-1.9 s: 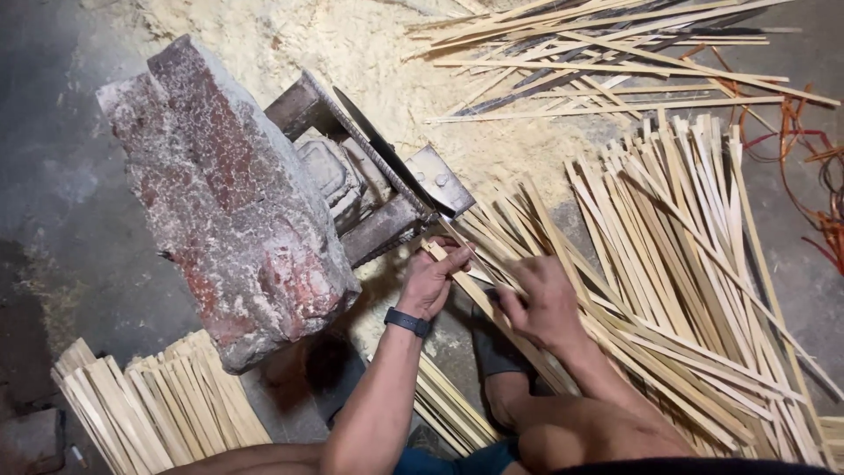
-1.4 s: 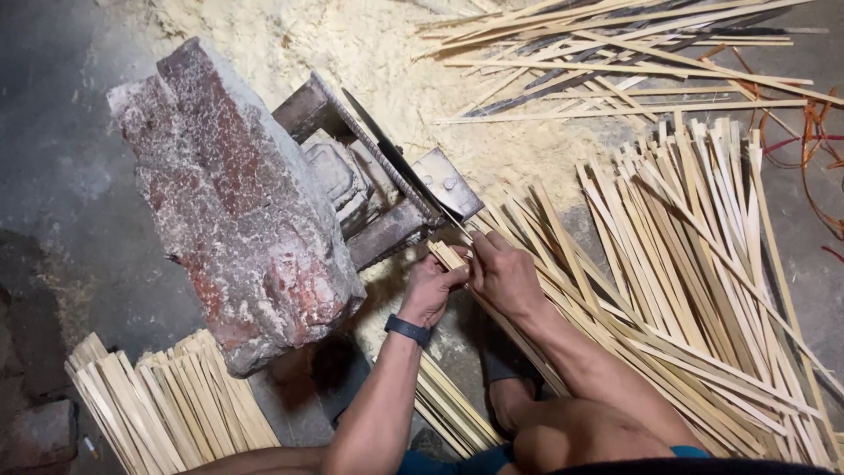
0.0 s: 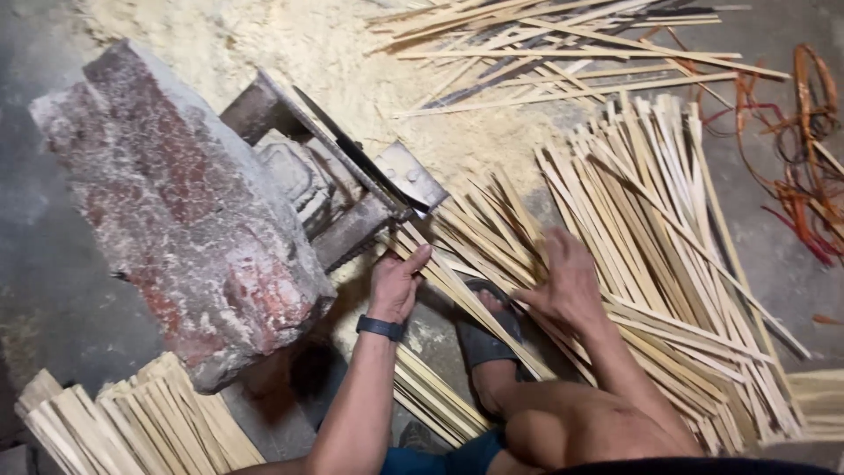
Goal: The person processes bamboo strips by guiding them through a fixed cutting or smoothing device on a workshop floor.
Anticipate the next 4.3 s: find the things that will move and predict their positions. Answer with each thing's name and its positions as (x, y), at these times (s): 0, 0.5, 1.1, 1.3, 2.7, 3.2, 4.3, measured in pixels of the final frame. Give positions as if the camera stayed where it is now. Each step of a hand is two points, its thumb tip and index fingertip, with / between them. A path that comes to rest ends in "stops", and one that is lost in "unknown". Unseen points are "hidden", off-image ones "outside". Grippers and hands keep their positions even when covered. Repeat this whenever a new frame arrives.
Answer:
small handful of bamboo strips: (468, 303) (475, 297) (488, 304) (475, 290) (469, 309) (459, 318) (460, 314)
loose bunch of bamboo strips: (580, 306) (576, 315) (641, 287) stops
left hand: (427, 249)/(423, 241) (429, 244)/(426, 237) (440, 243)/(445, 235) (443, 244)/(454, 243) (425, 249)/(429, 239) (425, 253)/(419, 258) (416, 250)/(419, 250)
right hand: (509, 291)/(538, 236) (544, 328)/(566, 305) (538, 305)/(548, 278) (491, 296)/(491, 280) (465, 273)/(462, 263) (441, 255)/(432, 234) (438, 247)/(438, 239)

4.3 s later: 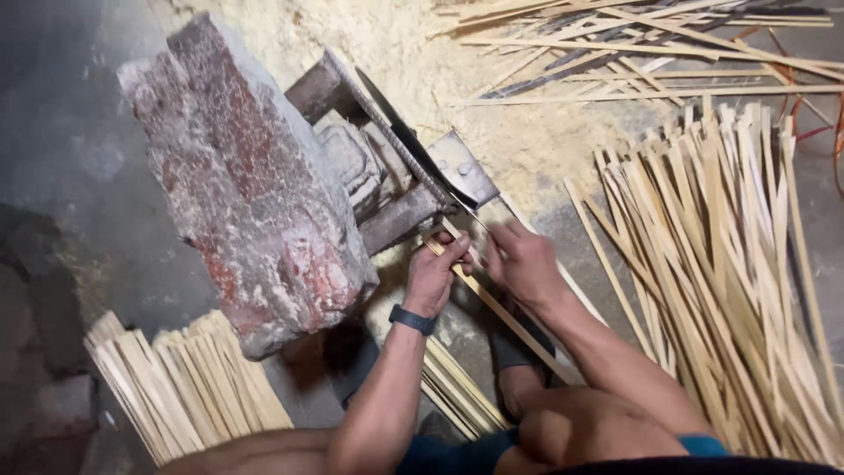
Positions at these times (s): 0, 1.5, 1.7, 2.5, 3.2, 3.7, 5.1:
small handful of bamboo strips: (501, 311) (503, 295) (509, 301) (493, 270) (502, 284) (486, 261) hidden
left hand: (463, 242)/(465, 242) (470, 252)/(471, 238) (472, 249)/(470, 237) (479, 249)/(482, 231) (487, 240)/(489, 233) (479, 243)/(479, 232) (487, 250)/(489, 245)
right hand: (488, 242)/(489, 233) (483, 243)/(480, 225) (509, 257)/(502, 246) (499, 246)/(495, 231) (516, 277)/(515, 268) (500, 249)/(495, 237) (585, 330)/(615, 302)

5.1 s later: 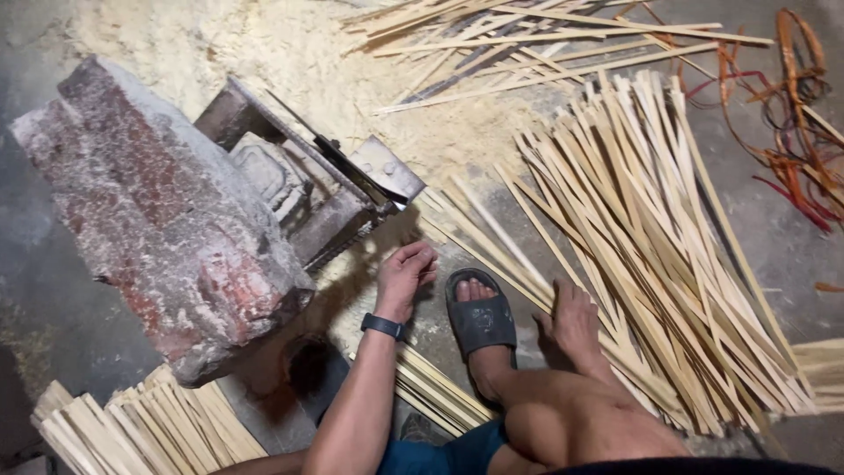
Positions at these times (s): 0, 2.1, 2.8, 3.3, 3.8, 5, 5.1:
thick bundle of bamboo strips: (435, 393) hidden (561, 278) (680, 211) (523, 255) (513, 310) (508, 310)
small loose bunch of bamboo strips: (547, 301) (574, 228) hidden hidden hidden hidden hidden
left hand: (426, 250)/(429, 246) (412, 260)/(424, 249) outside (418, 234)/(412, 161) (401, 157)/(403, 165) (455, 230)/(454, 223) (455, 233)/(453, 225)
right hand: (537, 313)/(559, 281) (686, 419)/(709, 400) (676, 303)/(703, 276) (706, 279)/(720, 239) (569, 304)/(577, 269) (487, 265)/(486, 262) (487, 265)/(485, 263)

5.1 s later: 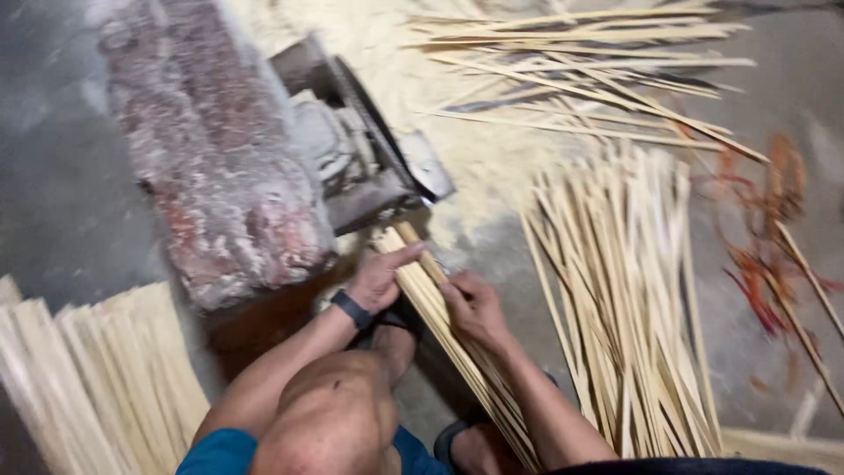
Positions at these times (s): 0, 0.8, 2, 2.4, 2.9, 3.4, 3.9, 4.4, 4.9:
thick bundle of bamboo strips: (459, 336) (466, 340) (473, 315) (459, 312) (454, 311) (451, 316) (454, 317) (458, 313) (451, 319)
left hand: (417, 245)/(416, 237) (405, 254)/(414, 239) (428, 233)/(433, 227) (418, 230)/(421, 227) (411, 233)/(414, 225) (405, 232)/(410, 230) (406, 228)/(409, 225) (412, 238)/(414, 225) (412, 237)/(412, 230)
right hand: (445, 286)/(443, 283) (450, 292)/(448, 293) (451, 229)/(456, 228) (431, 217)/(435, 215) (452, 254)/(447, 246) (441, 231)/(441, 223) (438, 223)/(436, 214) (453, 246)/(449, 231) (428, 227)/(425, 209)

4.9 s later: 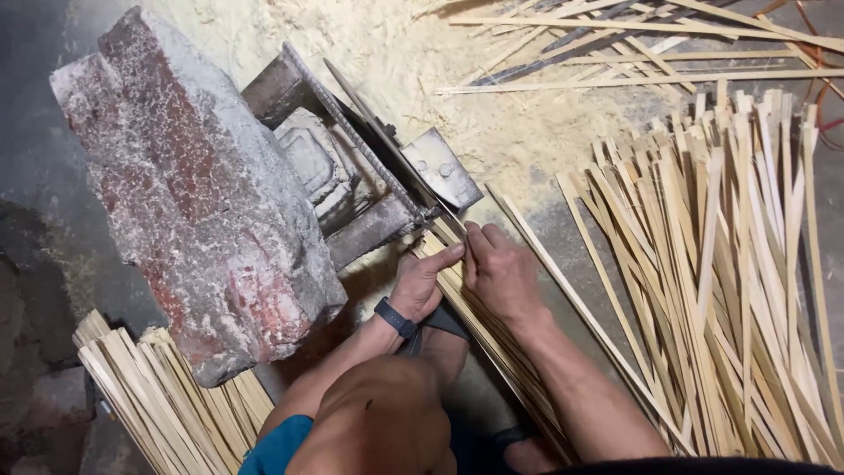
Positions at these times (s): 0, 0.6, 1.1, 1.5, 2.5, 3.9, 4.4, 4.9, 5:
right hand: (472, 246)/(470, 224) (534, 288)/(524, 275) (483, 256)/(480, 235) (482, 255)/(478, 234) (484, 260)/(481, 241) (497, 276)/(493, 270) (472, 252)/(470, 235) (493, 275)/(489, 261) (480, 269)/(475, 251)

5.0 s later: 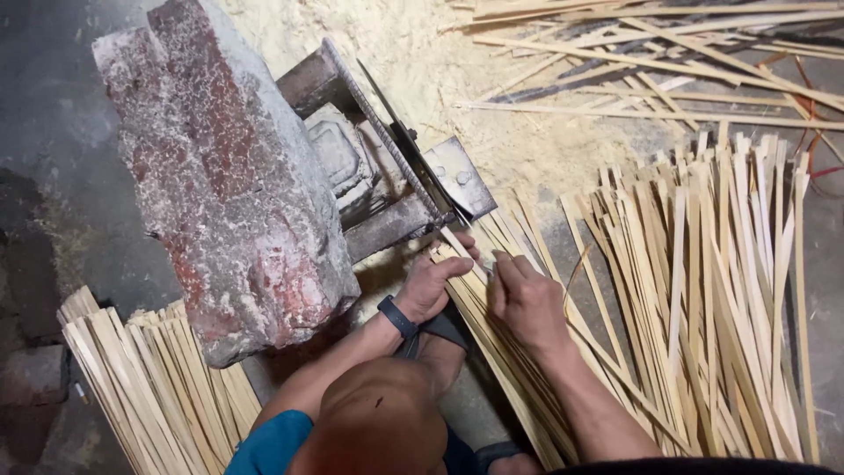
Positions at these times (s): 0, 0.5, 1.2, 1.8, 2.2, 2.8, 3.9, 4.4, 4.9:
right hand: (498, 270)/(495, 253) (495, 271)/(492, 260) (482, 267)/(481, 241) (514, 288)/(516, 271) (511, 292)/(508, 281) (477, 250)/(475, 232) (483, 252)/(484, 237) (472, 241)/(473, 228) (509, 294)/(511, 282)

